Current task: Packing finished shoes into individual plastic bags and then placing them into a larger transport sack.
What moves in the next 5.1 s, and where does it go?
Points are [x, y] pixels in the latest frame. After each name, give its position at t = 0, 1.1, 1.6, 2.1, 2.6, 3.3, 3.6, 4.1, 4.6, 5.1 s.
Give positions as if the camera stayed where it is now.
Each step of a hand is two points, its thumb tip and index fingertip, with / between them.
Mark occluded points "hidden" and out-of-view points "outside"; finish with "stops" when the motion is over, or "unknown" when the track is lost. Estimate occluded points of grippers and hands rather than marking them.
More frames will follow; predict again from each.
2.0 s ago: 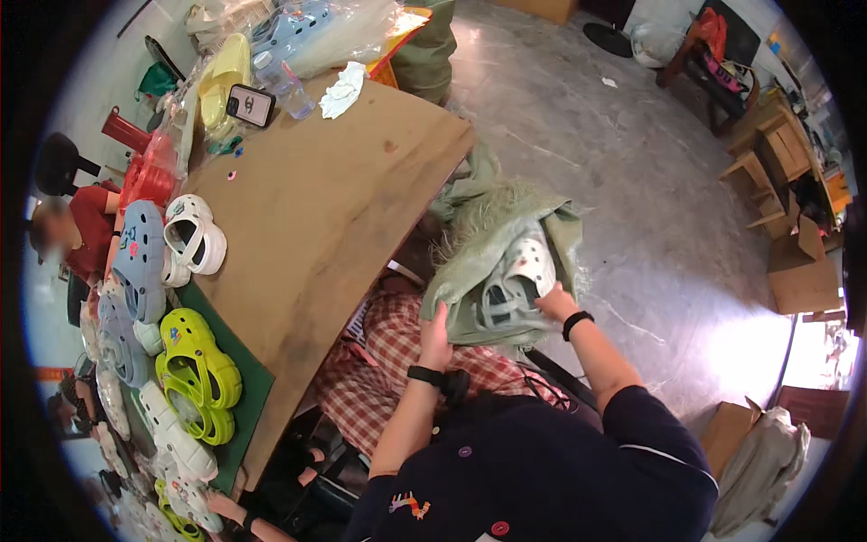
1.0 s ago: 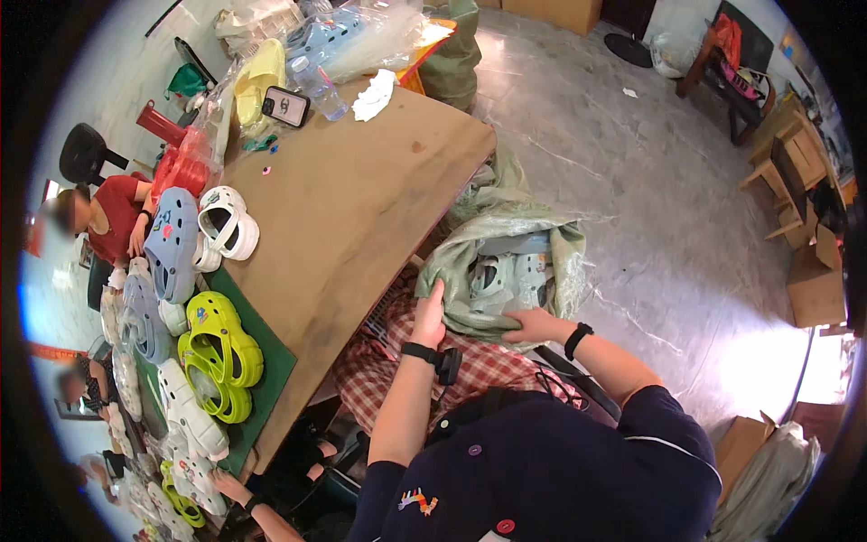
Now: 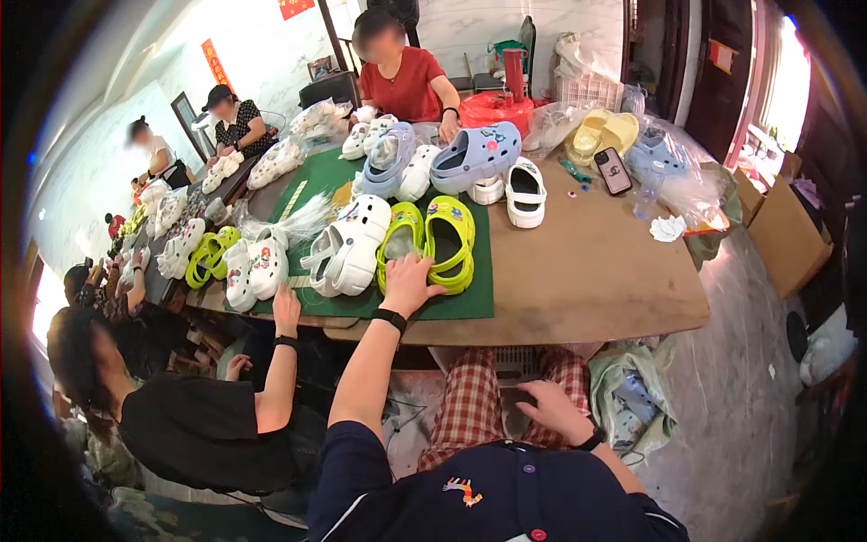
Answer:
lime green clog with charms: [401, 244] [552, 299] [549, 300] [549, 300] [590, 274] [623, 288] stops
lime green clog with flower charms: [450, 243] [601, 307] [605, 304] [604, 296] [642, 268] [668, 285] stops
clear plastic bag: [400, 244] [556, 312] [554, 303] [494, 313] [553, 310] [506, 311] [518, 315] [507, 303] [519, 302] [518, 294]
left hand: [441, 290]/[430, 261] [540, 313]/[549, 292] [542, 301]/[540, 300] [489, 309]/[504, 299] [542, 299]/[558, 288] [464, 301]/[479, 289] [407, 297]/[415, 289] [447, 327]/[463, 307] [453, 359]/[450, 347] [482, 366]/[483, 338]
right hand: [522, 404]/[522, 385] [604, 354]/[614, 339] [541, 376]/[571, 337] [558, 328]/[595, 299] [615, 289]/[625, 281] [577, 324]/[580, 311] [647, 288]/[653, 276] [536, 302]/[549, 284] [565, 298]/[569, 287] [572, 298]/[582, 285]

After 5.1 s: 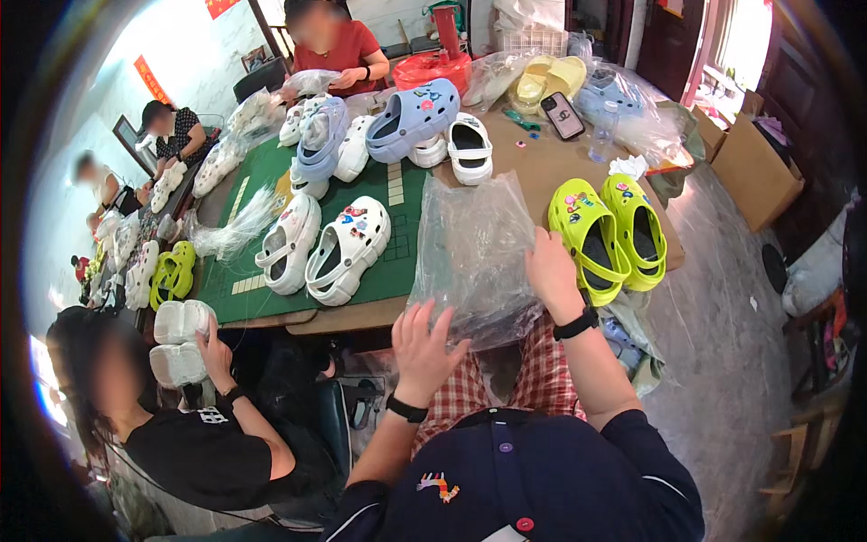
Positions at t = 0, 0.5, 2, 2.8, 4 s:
lime green clog with charms: [587, 238] [587, 238] [528, 352] [458, 277] [474, 242]
lime green clog with flower charms: [634, 230] [634, 230] [546, 291] [522, 255] [535, 243]
clear plastic bag: [474, 257] [480, 258] [486, 232] [485, 240] [494, 261]
left hand: [448, 339]/[443, 310] [441, 321]/[438, 304] [474, 272]/[476, 265] [462, 294]/[462, 277] [543, 362]/[548, 343]
right hand: [532, 253]/[541, 238] [536, 306]/[540, 283] [555, 321]/[553, 316] [494, 272]/[508, 272] [566, 334]/[574, 340]

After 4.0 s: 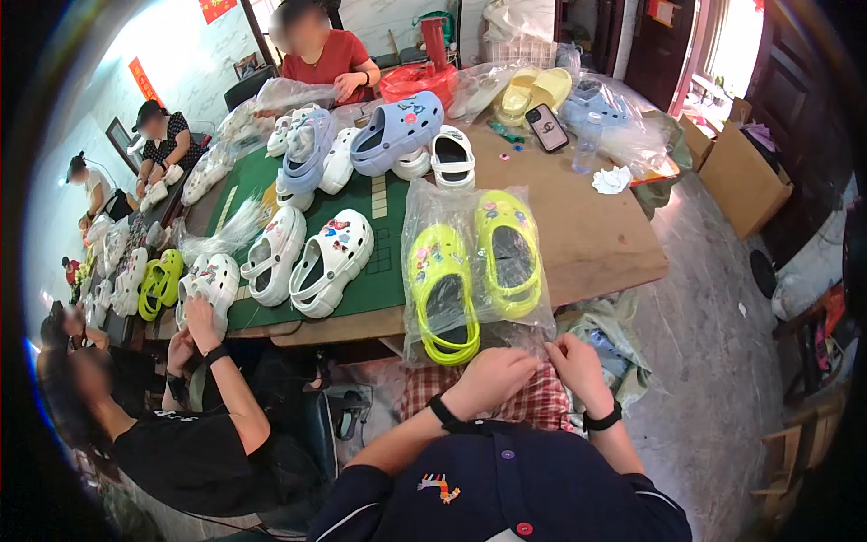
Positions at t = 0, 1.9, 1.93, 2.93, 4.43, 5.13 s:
lime green clog with charms: [442, 290] [442, 290] [442, 290] [442, 290] [452, 304] [454, 307]
lime green clog with flower charms: [508, 252] [508, 252] [508, 252] [508, 252] [516, 296] [516, 298]
clear plastic bag: [477, 274] [478, 282] [478, 282] [484, 291] [483, 308] [485, 311]
left hand: [526, 374]/[530, 355] [522, 332]/[526, 322] [522, 330]/[528, 319] [449, 356]/[461, 343] [472, 387]/[459, 353] [481, 387]/[468, 350]
right hand: [549, 346]/[557, 352] [524, 367]/[532, 372] [525, 366]/[533, 371] [557, 350]/[556, 337] [525, 369]/[524, 345] [523, 369]/[521, 339]

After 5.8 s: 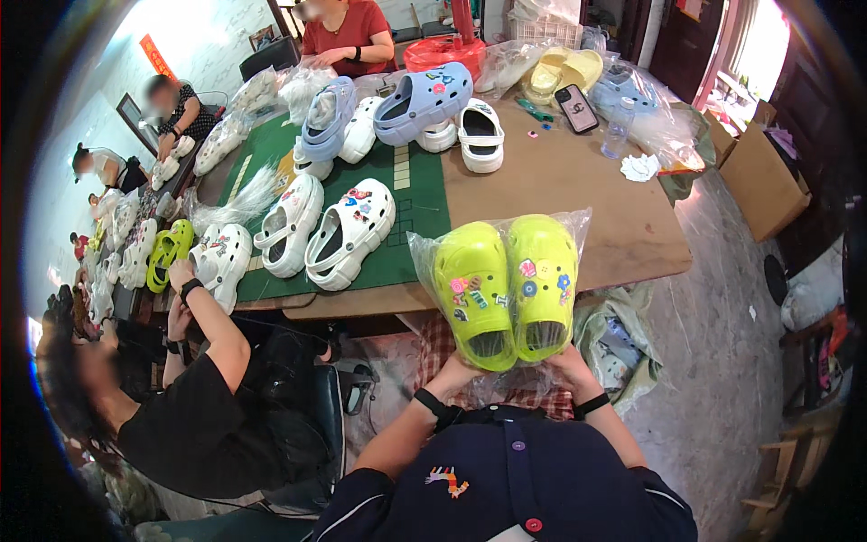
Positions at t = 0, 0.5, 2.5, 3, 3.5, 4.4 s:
lime green clog with charms: [475, 293] [475, 272] [464, 255] [468, 257] [470, 268] [650, 370]
lime green clog with flower charms: [543, 285] [540, 268] [526, 247] [527, 242] [528, 245] [687, 346]
clear plastic bag: [508, 298] [507, 290] [492, 257] [494, 255] [497, 262] [664, 361]
left hand: [497, 370]/[494, 340] [493, 354]/[498, 336] [504, 315]/[515, 308] [509, 331]/[507, 320] [511, 374]/[520, 364] [577, 336]/[565, 304]
right hand: [542, 355]/[538, 325] [552, 334]/[543, 319] [505, 317]/[511, 304] [519, 286]/[510, 281] [519, 310]/[511, 302] [675, 414]/[679, 396]

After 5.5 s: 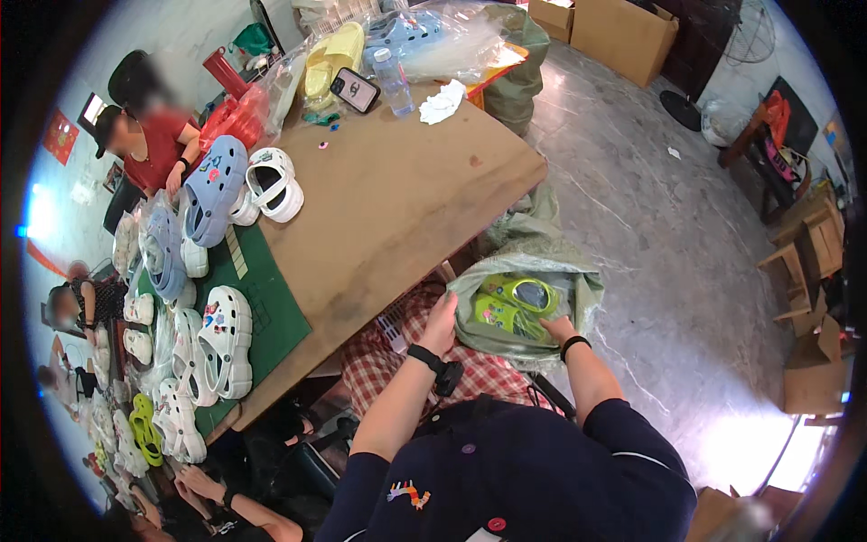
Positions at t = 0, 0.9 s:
lime green clog with flower charms: [522, 293] [503, 328]
clear plastic bag: [515, 308] [505, 330]
green woven sack: [526, 289] [500, 310]
left hand: [454, 291]/[465, 286] [202, 362]/[186, 363]
right hand: [537, 321]/[556, 319] [412, 332]/[406, 330]

